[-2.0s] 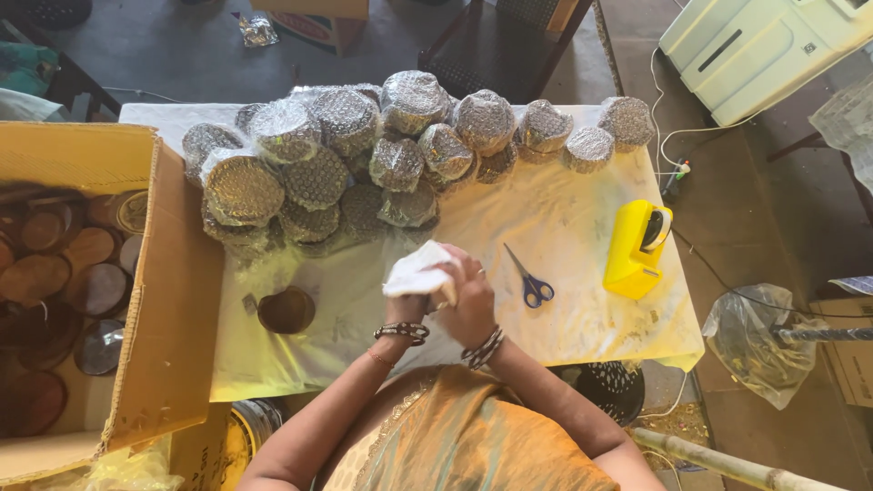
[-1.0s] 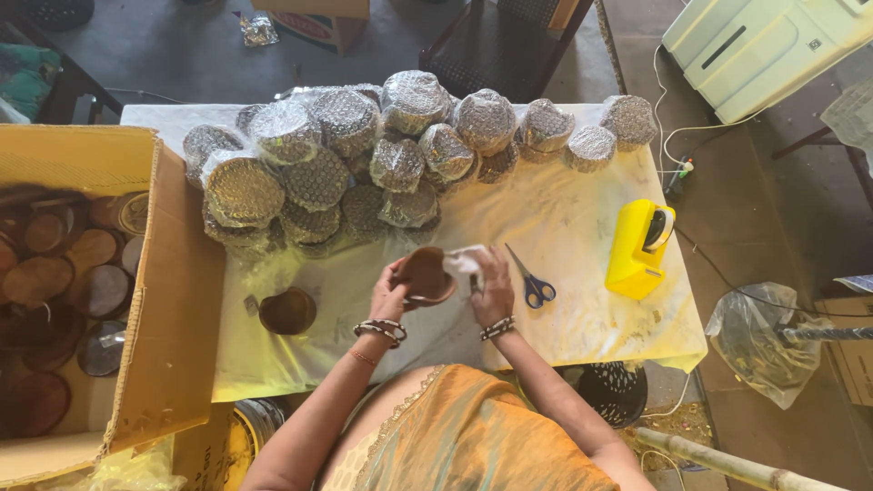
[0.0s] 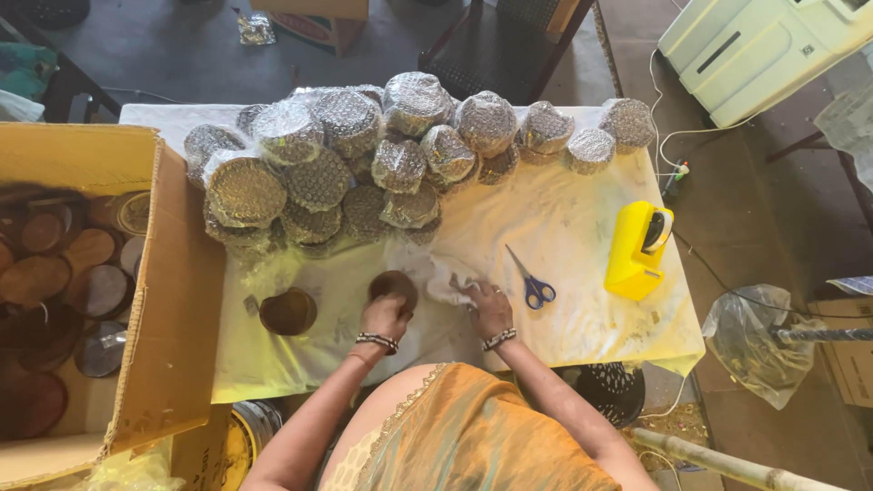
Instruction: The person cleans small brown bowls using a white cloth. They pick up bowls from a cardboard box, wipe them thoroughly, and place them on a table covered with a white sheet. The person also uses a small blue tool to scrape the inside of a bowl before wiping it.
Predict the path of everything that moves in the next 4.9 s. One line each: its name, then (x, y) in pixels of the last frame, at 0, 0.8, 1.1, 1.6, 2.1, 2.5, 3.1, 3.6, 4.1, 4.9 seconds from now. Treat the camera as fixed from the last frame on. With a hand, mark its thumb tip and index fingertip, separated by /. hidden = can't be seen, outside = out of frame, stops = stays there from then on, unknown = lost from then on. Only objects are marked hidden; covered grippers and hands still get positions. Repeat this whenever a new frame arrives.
small brown bowl: (393, 291) (478, 297) (459, 293) (473, 301) (447, 304) (473, 294) (491, 299) (523, 296) (480, 297) (473, 279)
white wiping cloth: (447, 284) (446, 274) (445, 262) (431, 270) (429, 258) (430, 266) (461, 268) (486, 269) (436, 291) (443, 249)
left hand: (410, 312)/(404, 306) (470, 335)/(485, 319) (471, 327)/(468, 307) (472, 338)/(475, 308) (469, 319)/(468, 290) (481, 329)/(480, 298) (499, 332)/(498, 307) (529, 335)/(540, 300) (503, 316)/(500, 290) (489, 305)/(488, 279)
right hand: (470, 307)/(464, 289) (454, 302)/(456, 268) (483, 267)/(477, 260) (476, 257)/(462, 251) (476, 258)/(464, 249) (490, 258)/(470, 254) (514, 261)/(496, 254) (544, 261)/(517, 257) (483, 283)/(485, 267) (490, 251)/(480, 242)

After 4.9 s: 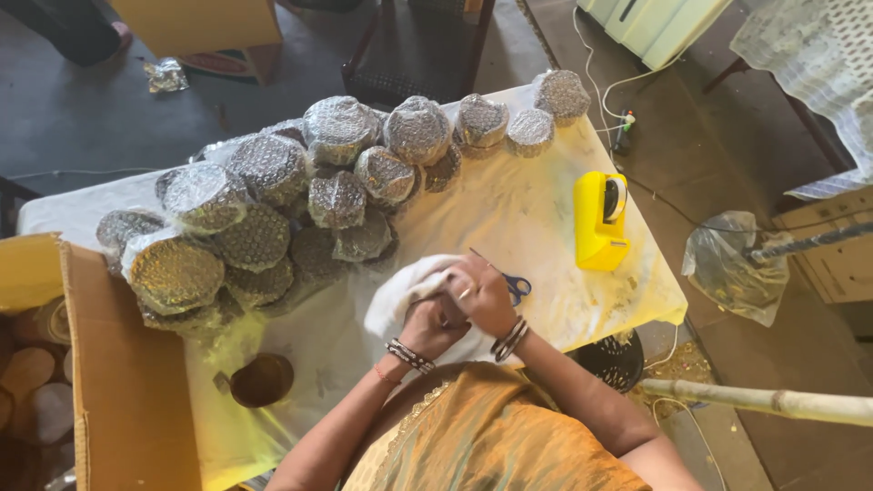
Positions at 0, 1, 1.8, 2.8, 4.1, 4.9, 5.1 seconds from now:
small brown bowl: (446, 303) (443, 279) (445, 284) (445, 289) (400, 288) (420, 300) (425, 292)
white wiping cloth: (406, 289) (408, 264) (402, 275) (415, 271) (457, 278) (432, 264) (422, 255)
left hand: (468, 326)/(460, 299) (456, 304)/(454, 279) (451, 295)/(452, 275) (432, 267)/(440, 268) (386, 263)/(393, 255) (418, 273)/(433, 266) (426, 275)/(424, 253)
right hand: (454, 279)/(443, 272) (476, 252)/(456, 249) (452, 249)/(439, 254) (463, 254)/(448, 257) (439, 338)/(423, 305) (435, 307)/(427, 291) (442, 302)/(430, 274)

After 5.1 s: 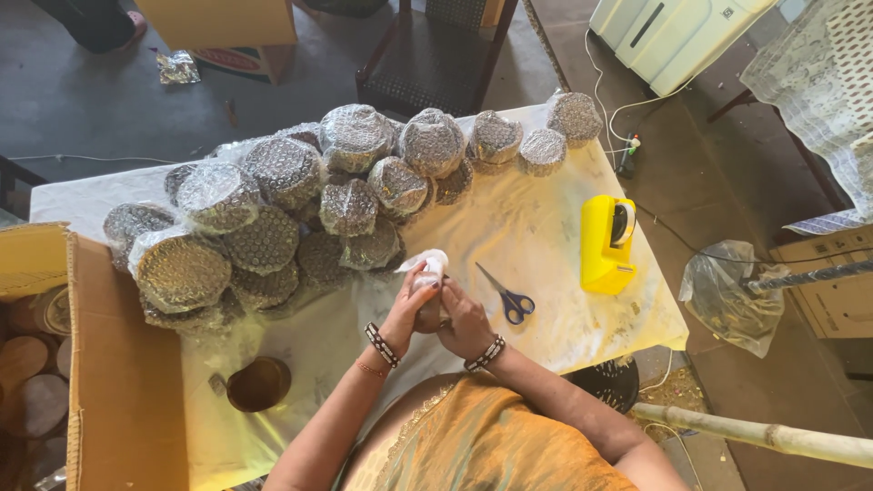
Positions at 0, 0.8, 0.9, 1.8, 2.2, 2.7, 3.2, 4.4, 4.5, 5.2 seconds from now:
small brown bowl: (428, 303) (418, 295) (402, 294) (401, 302) (428, 311) (432, 305) (436, 295) (428, 280) (422, 281) (443, 319)
white wiping cloth: (428, 266) (438, 252) (433, 277) hidden hidden hidden (452, 315) (441, 312) (438, 318) (444, 283)
left hand: (431, 287)/(429, 264) (425, 283)/(421, 259) (408, 280)/(400, 255) (401, 287)/(398, 266) (422, 286)/(433, 280) (438, 293)/(432, 270) (434, 288)/(439, 262) (417, 269)/(418, 247) (404, 265)/(410, 247) (429, 287)/(446, 273)
right hand: (445, 315)/(435, 286) (456, 315)/(440, 313) (470, 325)/(462, 319) (479, 321)/(457, 308) (446, 312)/(438, 309) (437, 320)/(434, 301) (440, 322)/(434, 301) (443, 316)/(443, 303) (450, 320)/(438, 312) (464, 296)/(446, 271)

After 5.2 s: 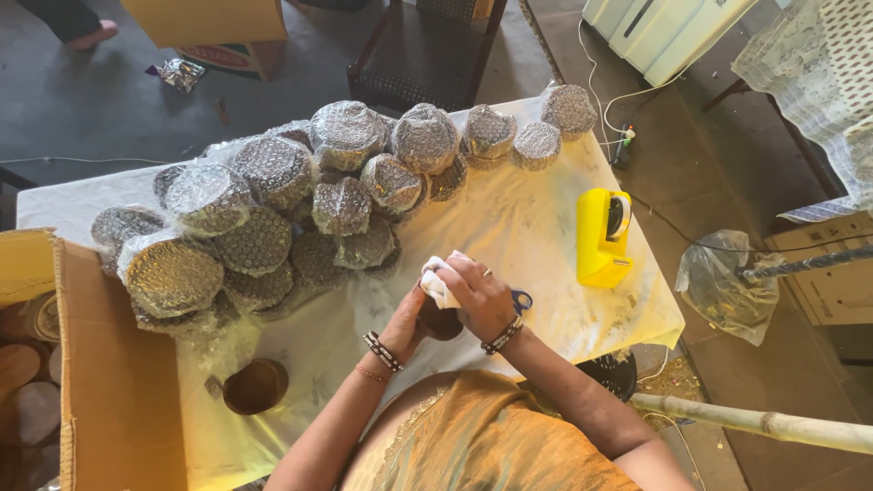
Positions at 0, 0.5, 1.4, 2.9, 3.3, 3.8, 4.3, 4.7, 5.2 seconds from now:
small brown bowl: (439, 316) (422, 289) (441, 292) (440, 284) (440, 291) (435, 284) (441, 302) (429, 286) (440, 290)
white wiping cloth: (439, 281) (449, 289) (442, 309) (436, 316) (444, 306) (460, 303) (456, 269) (448, 291) (439, 317)
left hand: (424, 285)/(441, 270) (410, 268)/(419, 252) (433, 283)/(441, 263) (420, 275)/(437, 253) (432, 282)/(436, 260) (430, 273)/(439, 253) (436, 282)/(439, 263) (421, 273)/(427, 253) (428, 281)/(441, 264)
right hand: (460, 293)/(441, 268) (460, 302)/(460, 277) (438, 320)/(431, 307) (442, 317)/(432, 296) (448, 305)/(445, 278) (468, 301)/(451, 298) (465, 280)/(469, 258) (450, 305)/(456, 289) (440, 318)/(428, 298)

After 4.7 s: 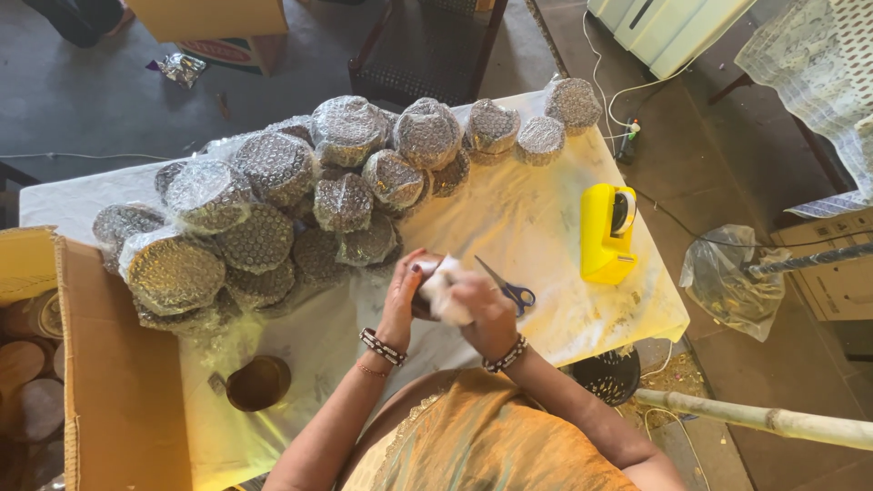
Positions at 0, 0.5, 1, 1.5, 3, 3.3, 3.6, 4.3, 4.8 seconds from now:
small brown bowl: (427, 284) (439, 287) (442, 294) (442, 282) (445, 289) (457, 302) (474, 297) (452, 316) (469, 299)
white wiping cloth: (446, 289) (437, 315) (448, 313) (464, 310) (437, 300) (461, 259) (468, 255) (453, 287) (460, 260)
left hand: (419, 271)/(425, 251) (426, 279)/(439, 262) (442, 289)/(438, 265) (437, 275)/(442, 255) (413, 271)/(451, 274) (470, 314)/(482, 298) (470, 336)/(487, 303) (472, 331)/(473, 307) (482, 338)/(478, 302)
right hand: (449, 303)/(454, 287) (438, 316)/(426, 296) (437, 319)/(447, 290) (460, 312)/(441, 301) (437, 312)/(438, 290) (466, 263)/(456, 249) (482, 250)/(459, 256) (448, 298)/(450, 269) (466, 279)/(454, 265)

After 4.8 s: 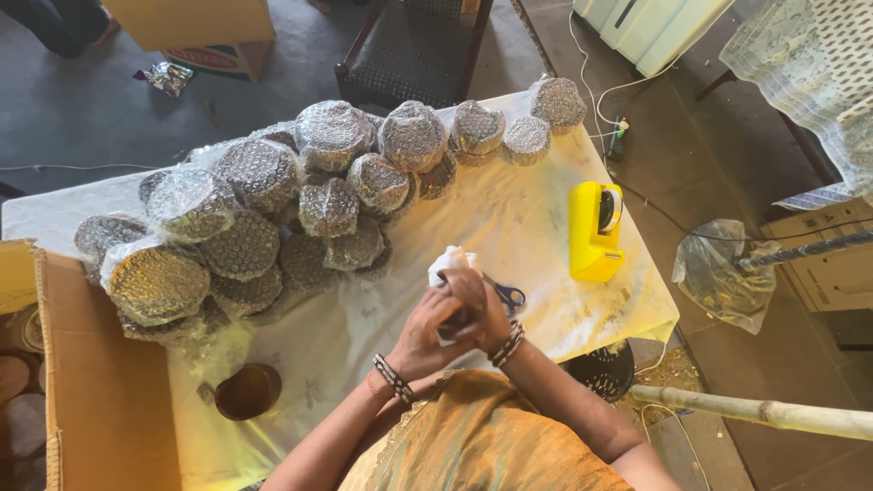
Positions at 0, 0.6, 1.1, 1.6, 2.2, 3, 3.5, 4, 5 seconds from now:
small brown bowl: (461, 303) (454, 302) (445, 313) (424, 270) (425, 275) (420, 277) (429, 294) (438, 310) (425, 284)
white wiping cloth: (453, 265) (462, 250) (444, 280) (444, 284) (440, 312) (421, 318) (427, 297) (452, 269) (447, 315)
left hand: (474, 342)/(470, 306) (463, 316)/(468, 287) (437, 297)/(455, 292) (394, 271)/(423, 257) (396, 272)/(424, 262) (371, 265)/(429, 263) (404, 287)/(435, 280) (423, 288)/(426, 279) (420, 286)/(413, 255)
right hand: (459, 283)/(447, 270) (473, 249)/(454, 249) (438, 286)/(443, 259) (441, 298)/(455, 261) (423, 323)/(429, 305) (412, 329)/(413, 320) (418, 310)/(422, 278) (471, 273)/(445, 271) (423, 330)/(425, 311)

